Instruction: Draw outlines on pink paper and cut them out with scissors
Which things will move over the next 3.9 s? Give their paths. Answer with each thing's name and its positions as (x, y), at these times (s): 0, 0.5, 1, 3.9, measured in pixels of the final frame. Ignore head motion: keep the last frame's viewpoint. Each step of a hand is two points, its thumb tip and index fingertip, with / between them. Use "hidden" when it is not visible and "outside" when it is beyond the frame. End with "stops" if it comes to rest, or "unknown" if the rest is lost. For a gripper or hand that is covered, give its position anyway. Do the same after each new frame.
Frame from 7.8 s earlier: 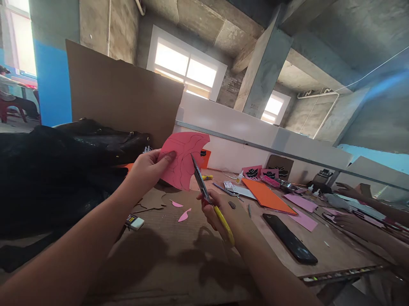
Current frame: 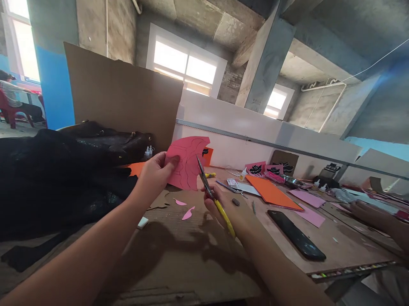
pink paper with drawn outlines: (185, 162) (190, 166) (191, 171) (187, 167)
left hand: (183, 155)/(181, 160) (187, 160)/(184, 165) (188, 164)/(185, 168) (187, 163)/(186, 163)

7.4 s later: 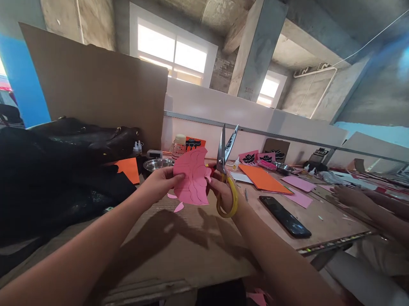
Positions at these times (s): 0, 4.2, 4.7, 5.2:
pink paper with drawn outlines: (191, 176) (175, 155) (175, 155) (183, 188)
scissors with yellow and red handles: hidden (203, 178) (202, 178) (220, 169)
left hand: (189, 174)/(188, 177) (173, 149)/(172, 155) (169, 146)/(169, 152) (180, 175)/(184, 175)

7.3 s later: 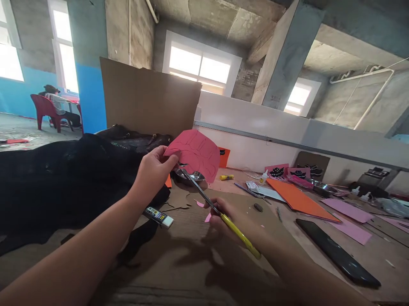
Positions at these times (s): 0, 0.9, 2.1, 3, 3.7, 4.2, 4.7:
pink paper with drawn outlines: (195, 153) (209, 163) (211, 166) stops
left hand: (181, 153)/(179, 157) (194, 163)/(190, 166) (196, 165)/(193, 170) stops

